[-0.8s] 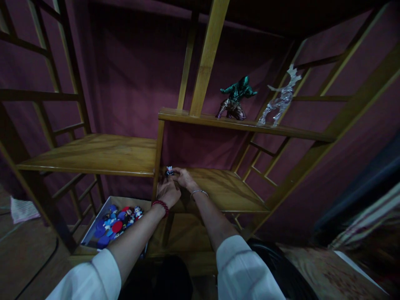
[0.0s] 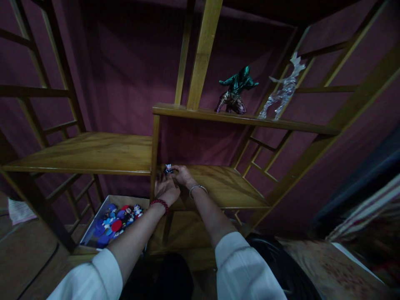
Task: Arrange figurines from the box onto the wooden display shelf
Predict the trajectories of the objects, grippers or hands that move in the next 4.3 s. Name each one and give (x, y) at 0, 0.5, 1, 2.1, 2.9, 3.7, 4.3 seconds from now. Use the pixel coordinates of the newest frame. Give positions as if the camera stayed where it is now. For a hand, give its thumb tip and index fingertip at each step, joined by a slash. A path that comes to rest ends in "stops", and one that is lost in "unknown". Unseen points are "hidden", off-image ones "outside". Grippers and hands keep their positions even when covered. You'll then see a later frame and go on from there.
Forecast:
left hand: (175, 186)/(172, 175) (175, 186)/(174, 176) (175, 186)/(173, 175) (176, 191)/(181, 180) (141, 241)/(147, 229) (113, 250)/(116, 239) (110, 245)/(110, 243)
right hand: (170, 175)/(167, 170) (171, 176)/(168, 170) (171, 176)/(169, 167) (178, 185)/(174, 180) (146, 234)/(141, 227) (126, 241)/(123, 236) (129, 243)/(127, 234)

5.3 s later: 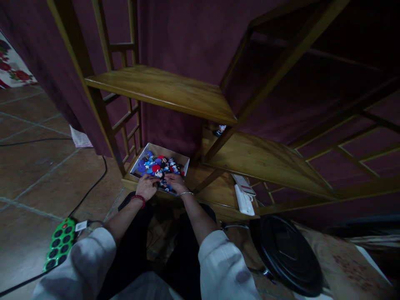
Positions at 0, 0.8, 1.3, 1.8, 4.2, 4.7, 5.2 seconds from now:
right hand: (166, 179)/(164, 176) (167, 184)/(165, 184) (169, 183)/(168, 179) unknown

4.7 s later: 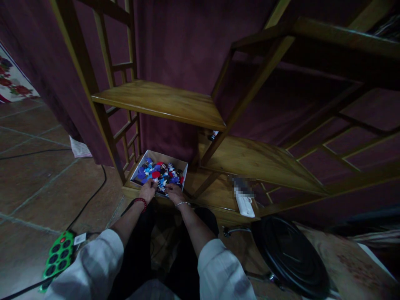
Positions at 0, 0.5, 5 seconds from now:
right hand: (166, 190)/(164, 187) (168, 184)/(166, 178) (168, 179)/(166, 180)

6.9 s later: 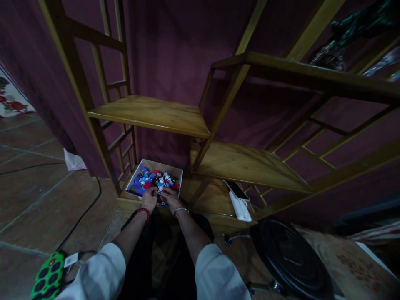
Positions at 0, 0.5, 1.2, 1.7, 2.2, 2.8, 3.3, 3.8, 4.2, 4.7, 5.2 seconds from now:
right hand: (160, 192)/(160, 189) (161, 191)/(163, 190) (164, 189)/(167, 190) (166, 190)/(168, 188) (162, 189)/(163, 186) stops

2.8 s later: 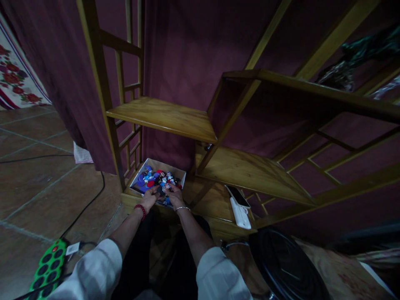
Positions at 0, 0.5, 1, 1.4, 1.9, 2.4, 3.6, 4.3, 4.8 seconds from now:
black figurine base: (158, 194) (160, 194) (160, 195) (163, 194) (164, 193) (163, 192) (163, 195) (163, 197) (165, 198)
left hand: (161, 195)/(161, 186) (162, 193)/(162, 186) (163, 192)/(163, 187) (164, 191)/(163, 189) (162, 191)/(160, 192) (162, 191)/(160, 192) (163, 198)/(159, 195) (164, 198)/(159, 198) (165, 200)/(162, 198)

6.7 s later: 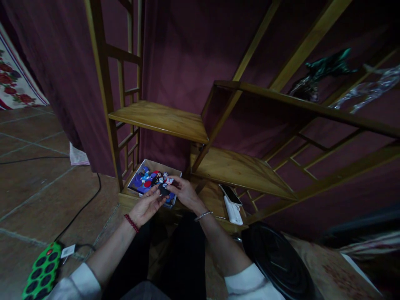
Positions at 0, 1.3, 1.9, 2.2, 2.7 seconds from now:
small pale-headed figurine: (168, 182) (180, 182) stops
black figurine base: (164, 191) (174, 191) stops
left hand: (161, 192)/(162, 186) (172, 192)/(170, 186) (171, 191)/(171, 184) stops
right hand: (167, 187)/(165, 179) (179, 189)/(176, 177) stops

